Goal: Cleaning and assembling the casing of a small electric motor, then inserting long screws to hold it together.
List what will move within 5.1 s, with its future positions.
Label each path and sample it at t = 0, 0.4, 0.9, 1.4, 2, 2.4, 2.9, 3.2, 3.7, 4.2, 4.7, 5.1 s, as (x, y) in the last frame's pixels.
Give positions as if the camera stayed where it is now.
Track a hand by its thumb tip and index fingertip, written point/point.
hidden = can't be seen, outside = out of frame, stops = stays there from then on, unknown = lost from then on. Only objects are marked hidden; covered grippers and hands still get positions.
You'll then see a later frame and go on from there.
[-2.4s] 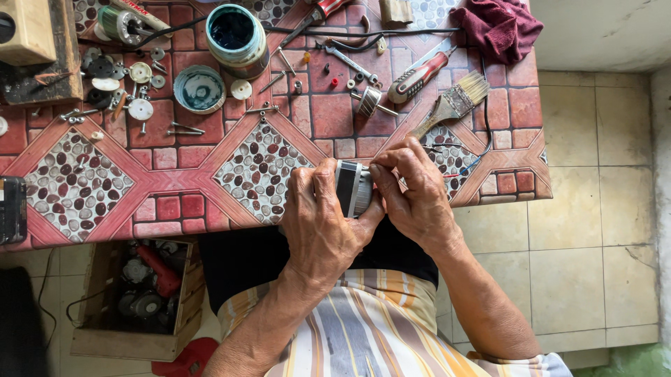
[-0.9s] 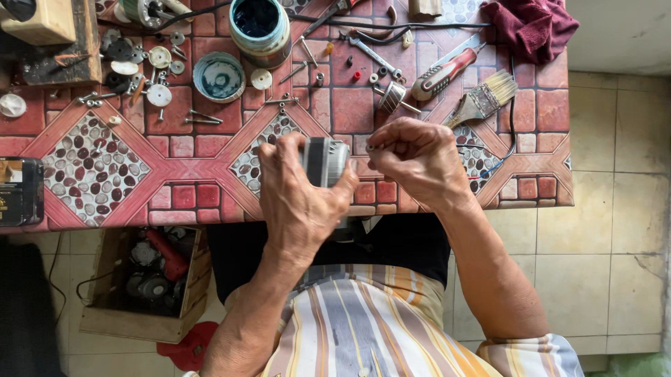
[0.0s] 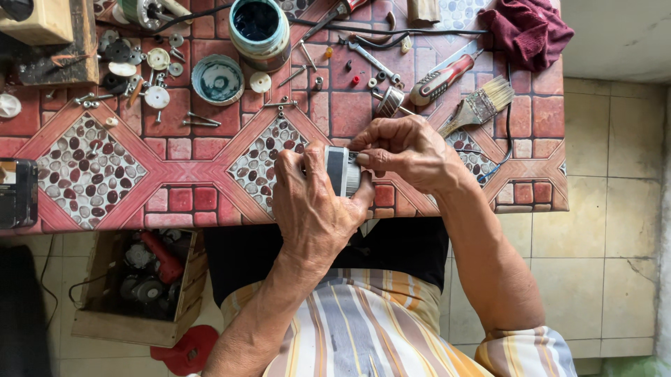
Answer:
right hand: (360, 160)/(354, 152) (366, 158)/(358, 151) (390, 160)/(388, 150) (396, 184)/(395, 180) (356, 159)/(356, 145) (359, 157)/(358, 149) (361, 146)/(361, 152) (361, 151)/(359, 144) (361, 151)/(360, 153) (361, 152)/(360, 145) (363, 153)/(360, 152) (362, 146)/(362, 151)

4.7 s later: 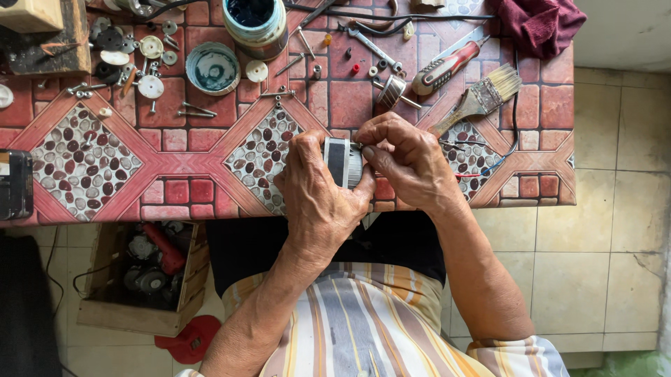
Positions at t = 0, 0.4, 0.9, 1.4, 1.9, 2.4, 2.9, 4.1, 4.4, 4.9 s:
right hand: (361, 145)/(358, 143) (359, 137)/(359, 143) (370, 140)/(359, 144) (360, 142)/(355, 136) (360, 137)/(359, 136) (359, 133)/(360, 141) (368, 118)/(361, 131) (393, 147)/(355, 135) (383, 145)/(354, 140) (384, 137)/(371, 145)

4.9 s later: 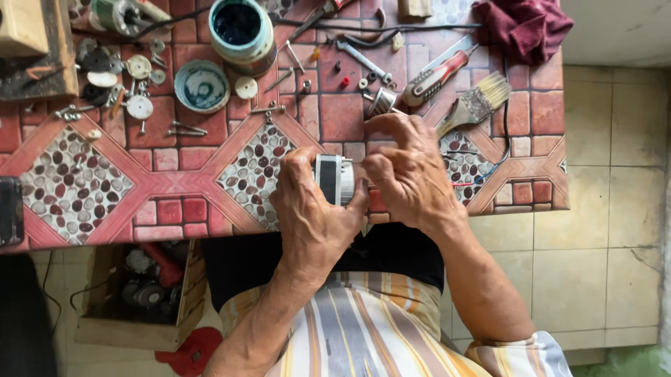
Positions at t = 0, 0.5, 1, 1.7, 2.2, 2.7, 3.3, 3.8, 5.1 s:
small silver electric motor: (333, 180) (307, 179) (294, 184) (283, 180) (294, 192) (305, 190) (313, 193) (312, 193) (307, 183)
small steel wrench: (365, 63) (365, 63) (365, 63) (365, 63) (365, 63) (364, 105) (362, 169) (352, 163) hidden
maroon cloth rag: (526, 27) (526, 27) outside (512, 27) stops
left hand: (361, 185)/(318, 151) (308, 171)/(284, 147) (288, 181)/(277, 151) (274, 164)/(271, 143) (307, 168)/(315, 154) (332, 213)/(307, 165) (337, 200)/(318, 172) (339, 203)/(319, 174) (330, 205)/(330, 181)
right hand: (375, 154)/(363, 161) (434, 70)/(422, 47) (507, 16)/(516, 11) (367, 41)/(366, 36) (382, 62)/(380, 53) (357, 62)/(360, 48) (363, 173)/(356, 169) (358, 165)/(353, 167) (350, 141)/(348, 131)

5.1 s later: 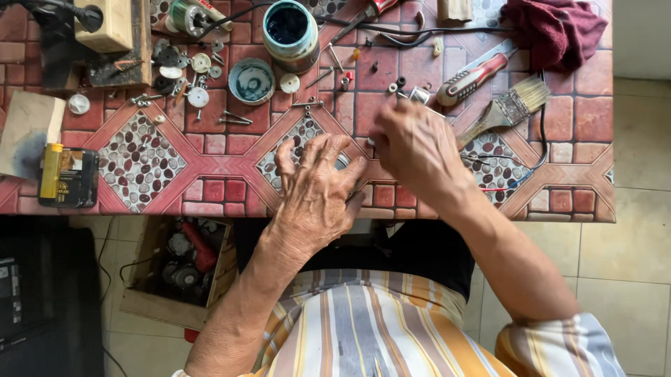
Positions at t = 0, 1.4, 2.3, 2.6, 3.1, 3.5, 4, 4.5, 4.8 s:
small silver electric motor: (337, 171) (320, 191) (327, 182) (327, 182) (341, 187) (323, 173) (303, 156) (307, 198) (303, 199)
small steel wrench: hidden (382, 167) (358, 160) (358, 160) (390, 169) (393, 166) (371, 217) (358, 213) (352, 212)
metal rotor with shaft: (417, 98) (415, 129) stops
left hand: (358, 193)/(359, 170) (323, 226)/(294, 189) (350, 208)/(317, 136) (351, 208)/(317, 133) (368, 194)/(370, 162) (360, 175)/(351, 171) (327, 169)/(315, 143) (315, 187)/(301, 152) (319, 191)/(305, 163)
right hand: (381, 135)/(379, 126) (392, 178)/(395, 164) (353, 181)/(351, 173) (354, 181)/(354, 178) (392, 187)/(397, 164) (398, 194)/(399, 178) (378, 226)/(373, 217) (362, 222)/(353, 208) (342, 224)/(338, 215)

